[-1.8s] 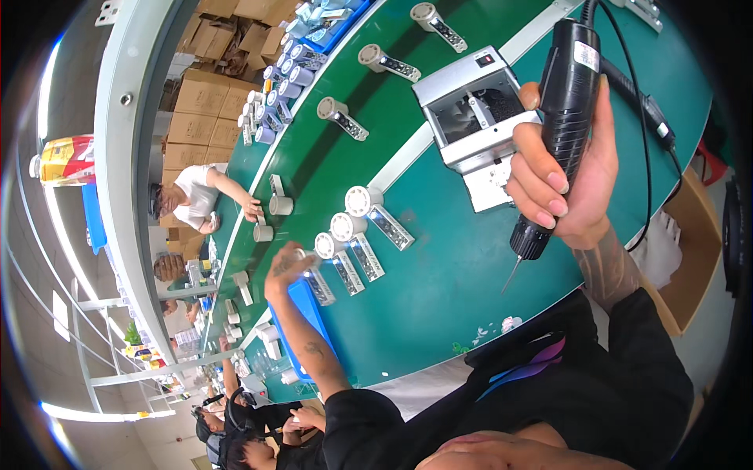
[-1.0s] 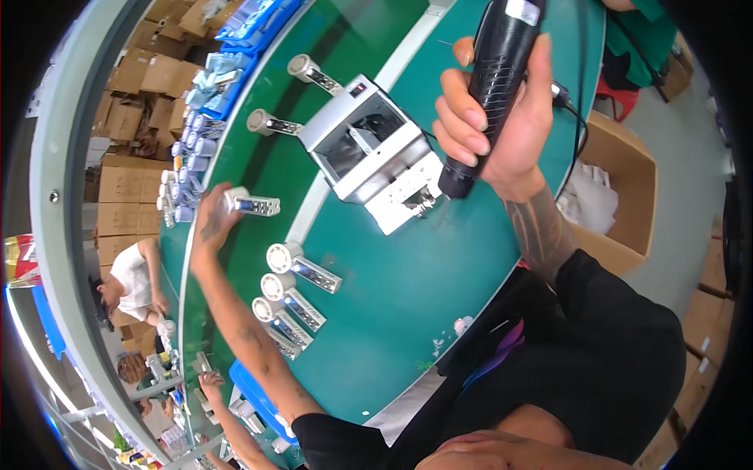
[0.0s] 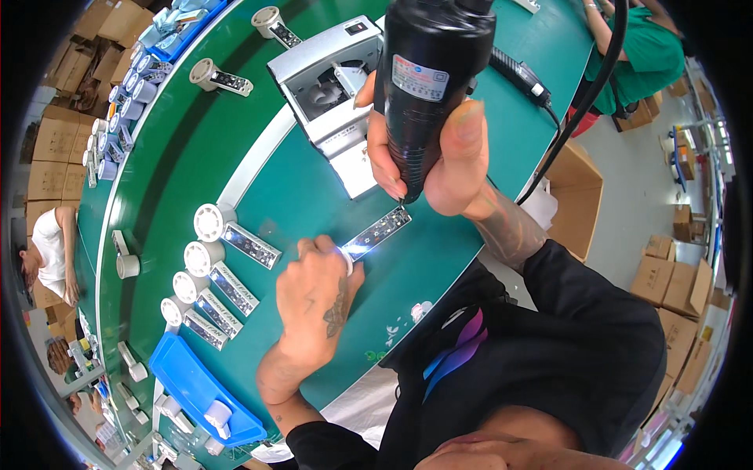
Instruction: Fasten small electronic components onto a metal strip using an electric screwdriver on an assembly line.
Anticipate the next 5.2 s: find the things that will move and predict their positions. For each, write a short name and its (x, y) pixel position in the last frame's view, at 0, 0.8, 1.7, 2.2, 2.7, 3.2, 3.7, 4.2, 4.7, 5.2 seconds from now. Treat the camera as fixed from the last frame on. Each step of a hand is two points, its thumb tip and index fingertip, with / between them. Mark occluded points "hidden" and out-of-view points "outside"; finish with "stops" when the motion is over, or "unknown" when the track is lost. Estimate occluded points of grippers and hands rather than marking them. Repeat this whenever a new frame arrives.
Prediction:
black electric screwdriver: (424, 94) (561, 124) (458, 128) (497, 199) (393, 65) (320, 142) (305, 189) (390, 56) (482, 61) (440, 125)
white handheld fan with exposed circuit board: (368, 239) (368, 243) (369, 244) (364, 246) (377, 234) (359, 251) (358, 263) (378, 232) (376, 231) (362, 243)
left hand: (354, 271)/(325, 263) (353, 270)/(325, 260) (354, 268)/(326, 261) (355, 270)/(326, 254) (364, 275)/(327, 236) (359, 276)/(332, 244) (365, 275)/(342, 249) (361, 272)/(335, 226) (361, 273)/(335, 229) (360, 273)/(335, 235)
right hand: (489, 114)/(356, 100) (634, 165)/(454, 102) (536, 163)/(387, 131) (554, 217)/(420, 186) (470, 71)/(334, 66) (401, 183)/(272, 155) (368, 225)/(294, 203) (526, 97)/(330, 58) (588, 80)/(375, 40) (557, 151)/(337, 132)

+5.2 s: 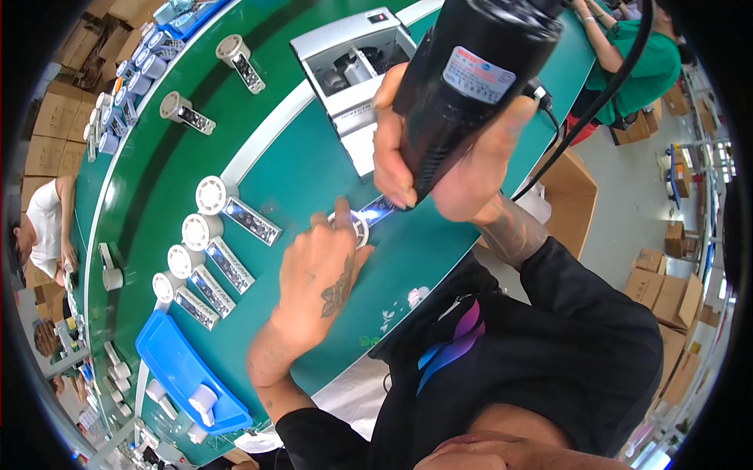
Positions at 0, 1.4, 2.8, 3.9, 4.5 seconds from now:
black electric screwdriver: (461, 94) (421, 130) (487, 65) (434, 63) (435, 67)
white handheld fan with exposed circuit board: (372, 214) (356, 229) (140, 184) stops
white handheld fan with exposed circuit board: (187, 114) (187, 114) (161, 160) (380, 207) (382, 208)
left hand: (362, 252)/(341, 213) (364, 255)/(343, 232) (153, 150)/(158, 121) (352, 252)/(321, 230) (353, 254)/(322, 232)
right hand: (560, 114)/(362, 101) (511, 163)/(348, 161) (531, 32)/(470, 12) (392, 123)/(379, 73) (391, 112)/(381, 78)

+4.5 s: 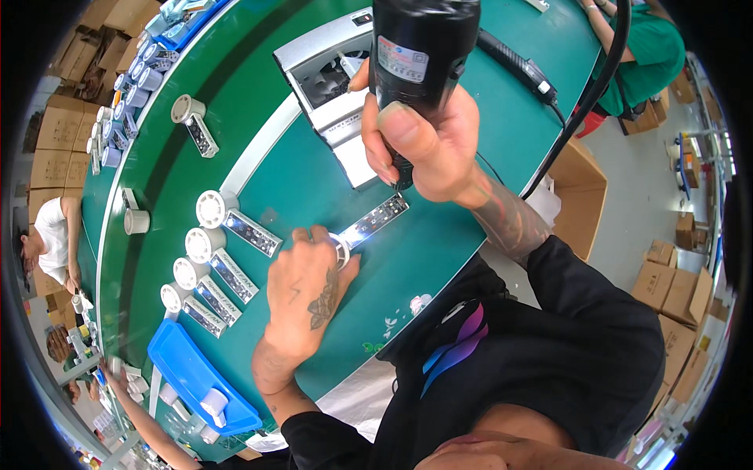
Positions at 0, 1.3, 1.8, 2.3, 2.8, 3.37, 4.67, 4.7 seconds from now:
black electric screwdriver: (414, 70) (429, 79) (427, 89) (590, 102) (441, 77) (471, 121) (505, 179) (503, 177)
white handheld fan with exposed circuit board: (367, 227) (359, 229) (355, 227) (359, 237) (356, 235) (357, 234) (348, 233) (347, 233)
right hand: (366, 127)/(358, 88) (405, 126)/(368, 94) (402, 157)/(368, 107) (666, 174)/(516, 56) (454, 116)/(373, 75) (479, 172)/(393, 105) (505, 261)/(430, 148) (504, 257)/(430, 145)

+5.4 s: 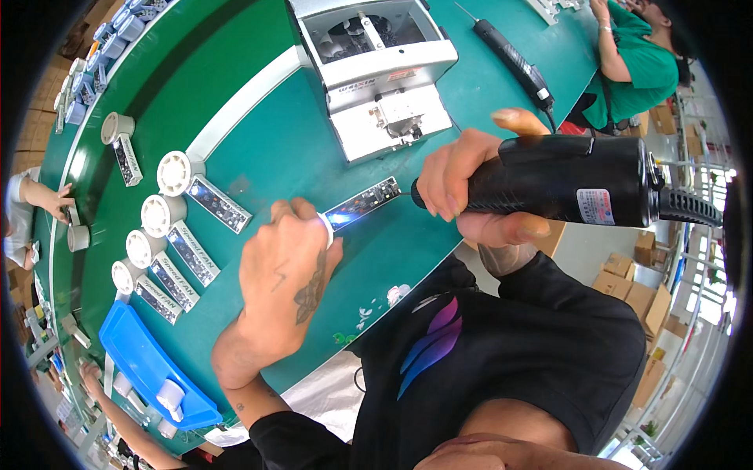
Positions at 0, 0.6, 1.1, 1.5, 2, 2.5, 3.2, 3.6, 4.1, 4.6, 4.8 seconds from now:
black electric screwdriver: (553, 182) (545, 119) (524, 99) (520, 97) (514, 90) (616, 118) (523, 45) (636, 53) (479, 21) (322, 63) (285, 100)
white handheld fan with exposed circuit board: (358, 207) (358, 205) (357, 207) (356, 206) (358, 205) (357, 205) (357, 204) (352, 206) (352, 205) (331, 217) (323, 230)
left hand: (329, 249)/(307, 213) (327, 243)/(300, 215) (323, 246)/(295, 219) (324, 252)/(302, 209) (325, 248)/(301, 213) (324, 254)/(308, 207) (327, 247)/(311, 206) (323, 251)/(297, 215) (328, 246)/(301, 210) (332, 246)/(311, 236) (329, 246)/(311, 226)
right hand: (558, 260)/(495, 128) (572, 195)/(471, 44) (544, 144)/(448, 48) (505, 145)/(437, 64) (503, 129)/(435, 66) (673, 189)/(544, 94) (622, 103)/(456, 18) unknown

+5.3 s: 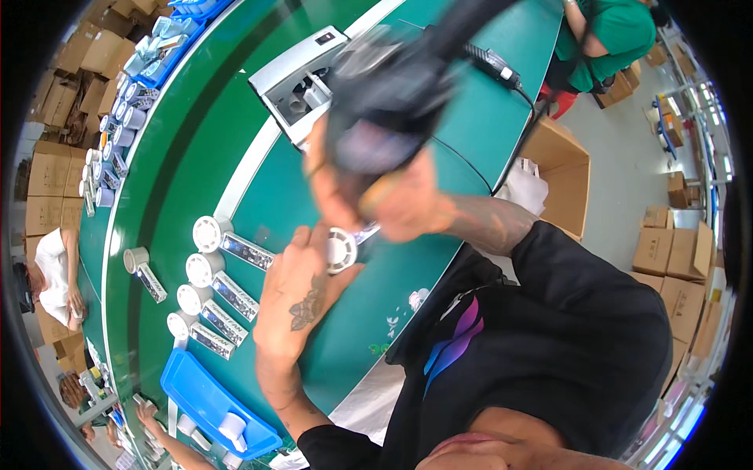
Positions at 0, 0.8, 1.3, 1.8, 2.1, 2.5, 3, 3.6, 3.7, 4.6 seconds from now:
black electric screwdriver: (376, 123) (383, 97) (360, 157) (374, 187) (450, 53) (428, 58) (451, 56) (363, 37) (369, 39) (351, 88)
white handheld fan with exposed circuit board: (356, 239) (362, 235) (350, 263) (341, 269) (182, 233) (135, 227) stops
white handheld fan with exposed circuit board: (145, 274) (145, 274) (145, 274) (145, 274) (145, 274) (145, 274) (115, 263) (349, 240) (345, 234) (354, 222)
left hand: (343, 276)/(319, 247) (358, 278)/(331, 241) (359, 278)/(332, 248) (353, 279)/(331, 253) (217, 266)/(189, 259) (136, 213)/(134, 232) (107, 287)/(97, 278) (317, 247)/(302, 257) (317, 247)/(303, 254) (359, 233)/(342, 213)
right hand: (326, 221)/(293, 161) (335, 150)/(312, 121) (349, 239)/(296, 180) (381, 256)/(317, 205) (508, 18)/(429, 9) (463, 23)/(397, 19) (482, 18)/(413, 7) (360, 91)/(316, 45) (334, 109)/(324, 67) (355, 129)/(308, 107)

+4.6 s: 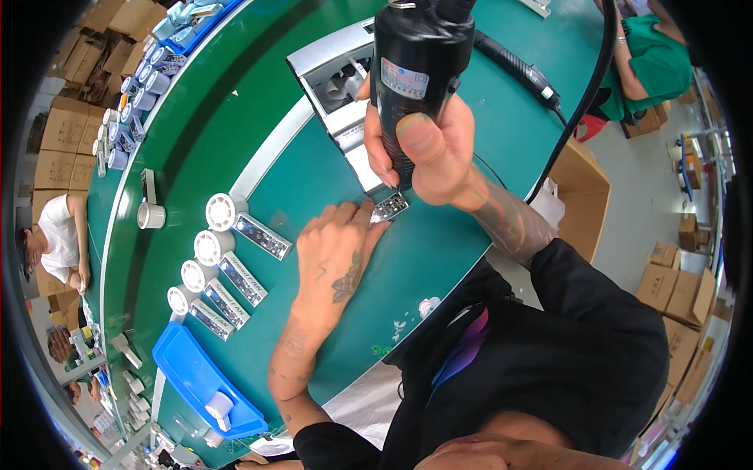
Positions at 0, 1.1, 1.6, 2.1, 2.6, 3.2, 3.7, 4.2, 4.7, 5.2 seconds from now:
black electric screwdriver: (412, 82) (439, 42) (451, 104) (470, 137) (492, 162) (508, 53) (401, 115) (356, 134) (315, 153) (570, 88)
white handheld fan with exposed circuit board: (376, 215) (382, 217) (383, 217) (385, 215) (388, 216) (395, 220) (373, 235) (369, 238) (361, 249) (385, 227)
left hand: (383, 227)/(368, 205) (386, 232)/(374, 213) (385, 232)/(375, 214) (387, 233)/(375, 221) (387, 232)/(373, 228) (402, 239)/(385, 211) (359, 273)/(334, 223) (357, 274)/(337, 228) (356, 274)/(340, 245) (363, 275)/(337, 231)
right hand: (415, 126)/(359, 93) (432, 79)/(377, 52) (461, 120)/(394, 100) (474, 204)/(400, 140) (475, 226)/(412, 153) (485, 77)/(421, 35) (379, 169)/(325, 120) (352, 212)/(303, 148) (308, 239)/(289, 176) (622, 125)/(468, 114)

